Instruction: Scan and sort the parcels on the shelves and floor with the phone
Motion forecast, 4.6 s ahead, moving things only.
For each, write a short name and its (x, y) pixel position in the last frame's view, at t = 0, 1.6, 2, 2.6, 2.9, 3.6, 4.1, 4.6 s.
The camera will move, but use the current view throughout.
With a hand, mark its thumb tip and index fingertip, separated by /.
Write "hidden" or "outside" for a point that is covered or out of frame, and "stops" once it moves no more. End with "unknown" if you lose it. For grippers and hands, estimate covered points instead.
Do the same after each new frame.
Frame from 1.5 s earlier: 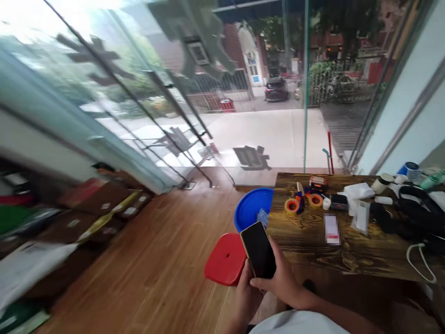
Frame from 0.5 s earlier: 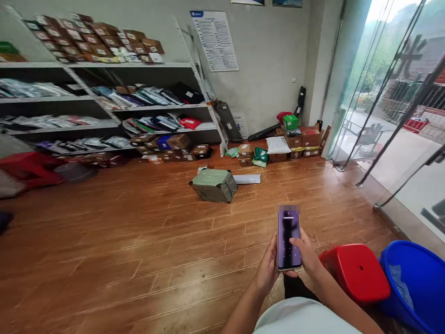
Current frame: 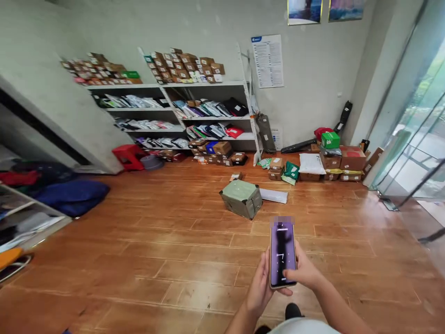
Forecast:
smartphone: (283, 252) (158, 156) (152, 149) (135, 139) (130, 138) (124, 144) (119, 142) (136, 141)
left hand: (267, 257)/(266, 243) (148, 157)/(161, 158) unknown
right hand: (279, 274)/(280, 241) (161, 159)/(159, 155) (152, 147)/(156, 147) (136, 140)/(138, 140) (129, 140)/(130, 139) (126, 145)/(126, 149) (117, 138)/(120, 143) (137, 134)/(135, 141)

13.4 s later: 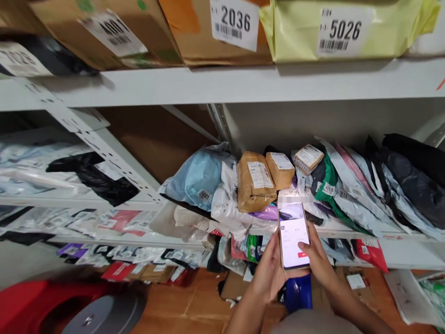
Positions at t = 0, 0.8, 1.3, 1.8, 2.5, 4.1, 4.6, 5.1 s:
smartphone: (293, 233) (299, 243) (298, 244) (299, 243) (302, 242) (264, 210) (266, 210) (284, 211)
left hand: (275, 236)/(296, 227) (289, 249)/(291, 230) (291, 248)/(289, 231) (288, 254)/(291, 229) (290, 243)/(294, 224) unknown
right hand: (297, 242)/(298, 220) (306, 250)/(300, 232) (301, 267)/(299, 232) (305, 255)/(300, 230) (305, 262)/(303, 231) (278, 203)/(264, 192) (280, 206)/(269, 189) (289, 239)/(292, 192)

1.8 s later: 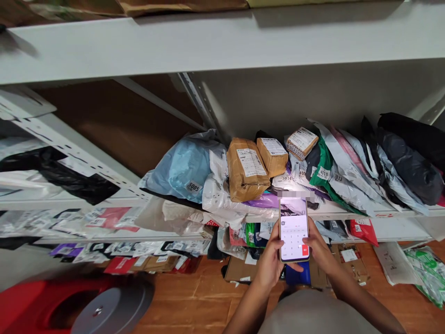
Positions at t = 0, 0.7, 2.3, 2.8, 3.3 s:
smartphone: (293, 228) (296, 228) (254, 198) (256, 199) (277, 199)
left hand: (283, 240)/(286, 215) (285, 229)/(288, 211) unknown
right hand: (300, 239)/(295, 216) (299, 246)/(297, 216) (268, 191)/(253, 179) (270, 193)/(259, 177) (282, 226)/(284, 178)

